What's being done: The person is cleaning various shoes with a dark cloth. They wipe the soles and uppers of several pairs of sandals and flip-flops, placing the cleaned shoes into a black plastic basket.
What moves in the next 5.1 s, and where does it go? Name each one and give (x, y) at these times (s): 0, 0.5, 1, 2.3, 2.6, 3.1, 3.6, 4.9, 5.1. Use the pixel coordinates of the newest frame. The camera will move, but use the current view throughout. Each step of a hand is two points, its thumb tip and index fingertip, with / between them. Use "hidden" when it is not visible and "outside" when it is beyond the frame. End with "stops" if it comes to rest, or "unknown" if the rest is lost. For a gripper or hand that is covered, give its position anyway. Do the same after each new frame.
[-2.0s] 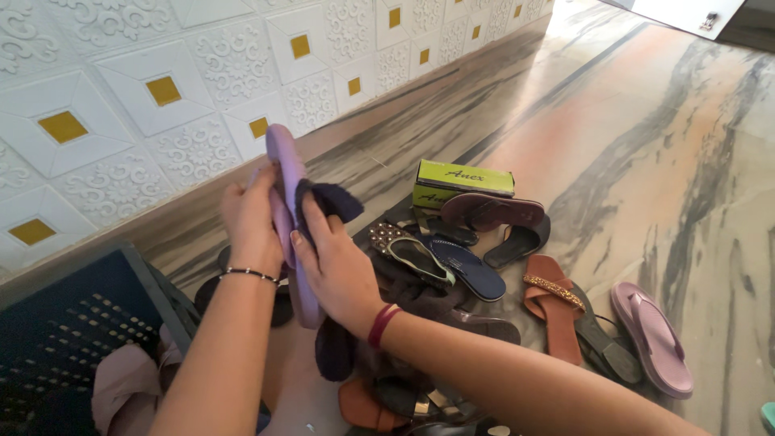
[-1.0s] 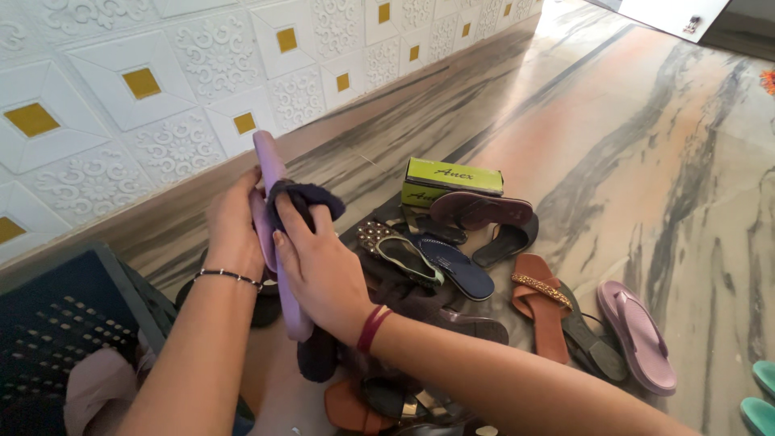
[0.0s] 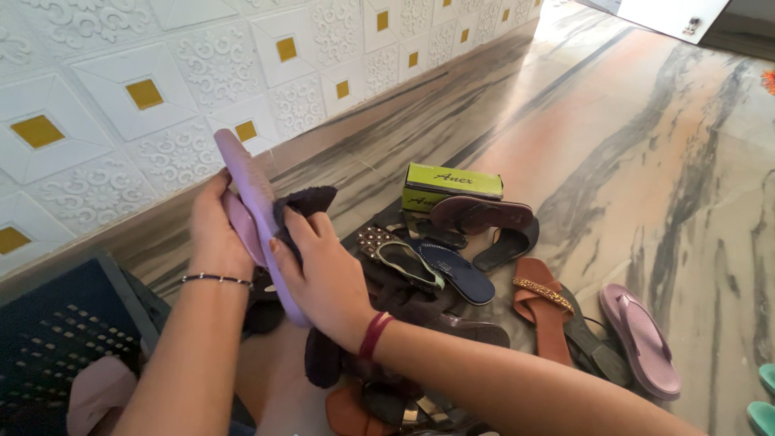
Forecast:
purple flip-flop: (258, 224) (337, 244) (287, 231) (320, 249) (319, 277) (271, 188) (319, 173) (333, 225) (319, 237)
dark cloth: (317, 272) (387, 305) (343, 321) (374, 297) (378, 288) (362, 282) (357, 290) (371, 304) (363, 299)
left hand: (228, 169)/(245, 166) (310, 180)/(324, 180) (253, 169)/(266, 172) (312, 189)/(301, 193) (339, 230)/(315, 218) (315, 220)/(327, 205) (324, 216)/(306, 189) (314, 192)/(305, 197) (306, 194)/(299, 200)
right hand: (275, 246)/(284, 212) (354, 159)/(347, 161) (310, 218)/(315, 202) (331, 192)/(321, 171) (368, 157)/(371, 135) (329, 189)/(320, 182) (335, 189)/(329, 197) (333, 210)/(330, 189) (331, 222)/(317, 208)

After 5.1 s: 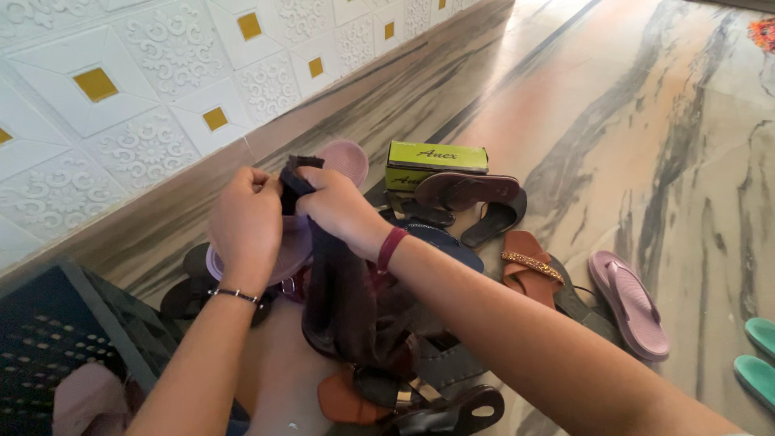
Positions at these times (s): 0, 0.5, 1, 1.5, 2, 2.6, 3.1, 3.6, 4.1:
purple flip-flop: (294, 224) (280, 230) (276, 239) (275, 233) (273, 231) (263, 243) (272, 238) (291, 194) (225, 206)
dark cloth: (345, 285) (368, 269) (355, 294) (358, 282) (360, 285) (366, 287) (363, 308) (370, 309) (352, 311)
left hand: (276, 179)/(269, 187) (274, 177)/(255, 198) (261, 178)/(253, 198) (259, 176)/(251, 201) (259, 172)/(249, 200) (273, 172)/(262, 198) (231, 145)/(243, 170) (266, 148)/(221, 151) (155, 166)/(165, 168)
right hand: (305, 208)/(289, 194) (362, 177)/(347, 160) (302, 222)/(280, 212) (346, 200)/(324, 192) (349, 214)/(309, 212) (335, 195)/(316, 194) (302, 220)/(302, 206) (321, 184)/(323, 179) (280, 233)/(292, 217)

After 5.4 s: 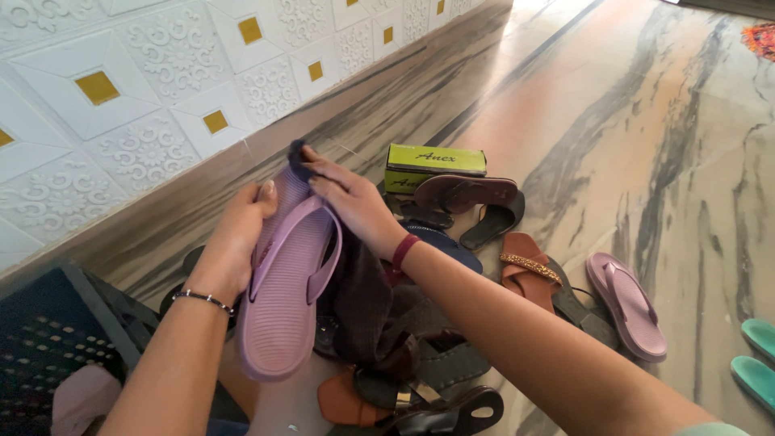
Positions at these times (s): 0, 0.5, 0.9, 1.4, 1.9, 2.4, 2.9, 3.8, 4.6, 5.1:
purple flip-flop: (288, 269) (290, 247) (276, 239) (256, 223) (249, 216) (223, 216) (204, 187) (237, 173) (244, 185) (235, 183)
dark cloth: (369, 291) (360, 292) (352, 290) (351, 294) (343, 314) (329, 312) (312, 262) (338, 276) (346, 300) (348, 322)
left hand: (273, 187)/(285, 195) (250, 172)/(265, 184) (222, 173)/(241, 187) (186, 172)/(209, 173) (175, 179)/(191, 186) (158, 188)/(163, 192) (147, 164)/(150, 173) (180, 138)/(185, 145) (198, 138)/(209, 153) (184, 140)/(197, 149)
right hand: (318, 186)/(309, 168) (315, 173)/(311, 156) (301, 188)/(289, 184) (287, 200)/(270, 193) (302, 204)/(293, 190) (275, 255)/(264, 235) (260, 256)/(247, 236) (268, 230)/(237, 194) (269, 230)/(266, 191) (260, 232)/(241, 181)

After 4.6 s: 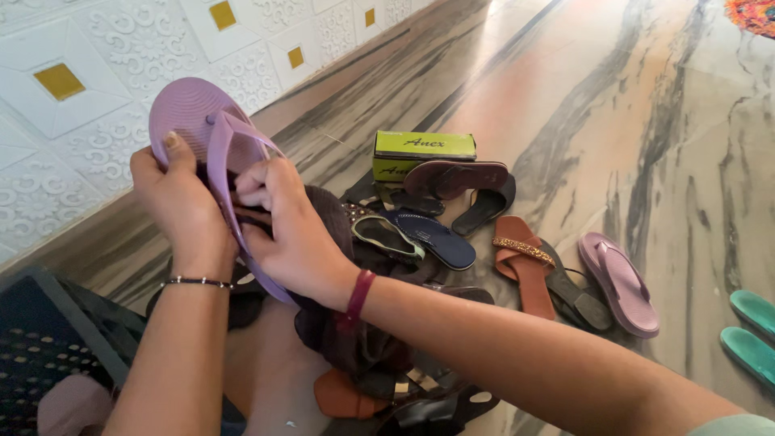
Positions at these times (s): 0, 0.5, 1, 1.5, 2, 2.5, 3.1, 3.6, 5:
purple flip-flop: (224, 182) (214, 179) (213, 182) (170, 175) (245, 195) (204, 182) (243, 199) (215, 188) (207, 190)
dark cloth: (337, 297) (340, 320) (333, 317) (335, 322) (347, 320) (339, 332) (356, 322) (332, 331) (333, 336)
left hand: (170, 133)/(184, 148) (156, 135)/(170, 145) (153, 136)/(169, 146) (80, 134)/(96, 138) (181, 140)/(189, 152) (136, 129)/(148, 139) (196, 140)/(200, 151) (158, 132)/(164, 141) (150, 136)/(159, 144)
right hand: (252, 228)/(246, 187) (242, 230)/(219, 178) (242, 228)/(213, 196) (253, 252)/(208, 233) (265, 188)/(245, 172) (231, 248)/(214, 228) (265, 182)/(244, 169) (252, 252)/(226, 232) (256, 252)/(227, 241)

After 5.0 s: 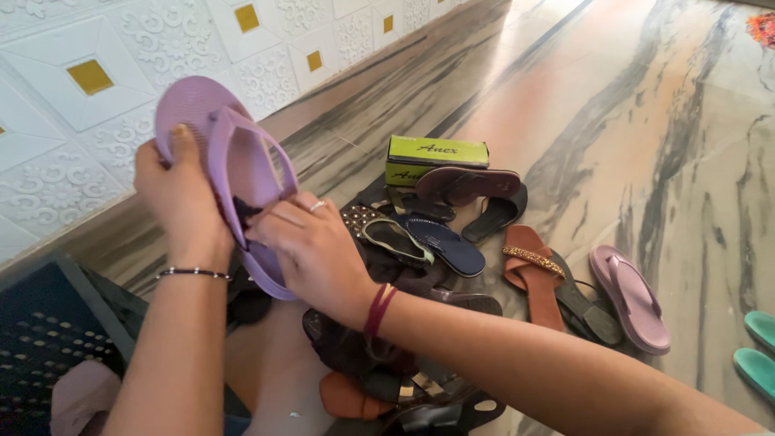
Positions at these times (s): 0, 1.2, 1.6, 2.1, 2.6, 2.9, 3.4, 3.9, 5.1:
purple flip-flop: (230, 184) (218, 185) (222, 186) (280, 189) (249, 178) (220, 177) (232, 199) (131, 234) outside
dark cloth: (351, 333) (341, 327) (343, 329) (360, 311) (352, 331) (348, 324) (362, 299) stops
left hand: (180, 128)/(186, 137) (161, 129)/(167, 136) (165, 138)/(171, 145) (235, 135)/(231, 144) (208, 128)/(207, 138) (161, 130)/(157, 132) (179, 128)/(188, 137) (84, 125)/(55, 119) outside
right hand: (278, 247)/(251, 234) (283, 257)/(258, 238) (272, 252)/(251, 234) (301, 153)/(291, 149) (284, 226)/(268, 205) (329, 269)/(301, 253) (291, 153)/(281, 172) (191, 205)/(204, 192) outside

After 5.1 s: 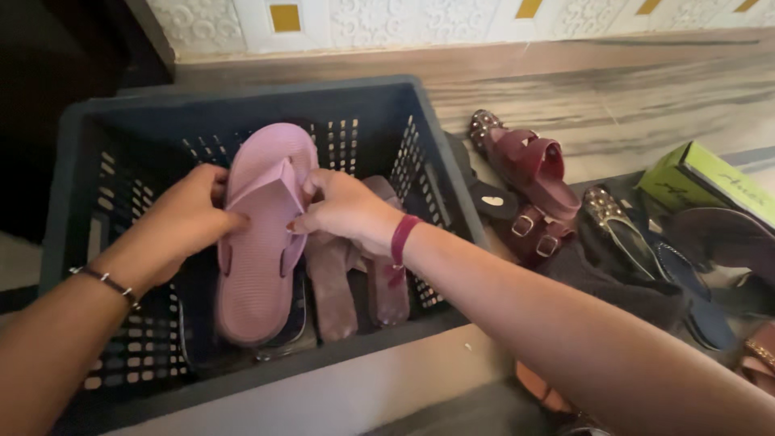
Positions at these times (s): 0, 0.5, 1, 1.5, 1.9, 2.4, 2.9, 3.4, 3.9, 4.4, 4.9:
purple flip-flop: (264, 234) (208, 267) (200, 264) (202, 256) (202, 259) (205, 258) (304, 264) hidden hidden hidden hidden
left hand: (245, 223)/(233, 183) (177, 244)/(184, 184) (186, 240)/(188, 201) (183, 236)/(194, 183) (189, 241)/(201, 182) (247, 243)/(241, 203) (467, 242)/(475, 194) (691, 290)/(689, 261) (648, 317)/(627, 282) (638, 302)/(632, 274) (642, 293)/(637, 276)
right hand: (292, 230)/(301, 210) (232, 262)/(240, 230) (237, 278)/(234, 229) (255, 244)/(244, 219) (252, 234)/(241, 221) (259, 248)/(248, 216) (494, 246)/(488, 215) (722, 294)/(712, 273) (648, 323)/(641, 282) (640, 312)/(632, 279) (639, 306)/(645, 281)

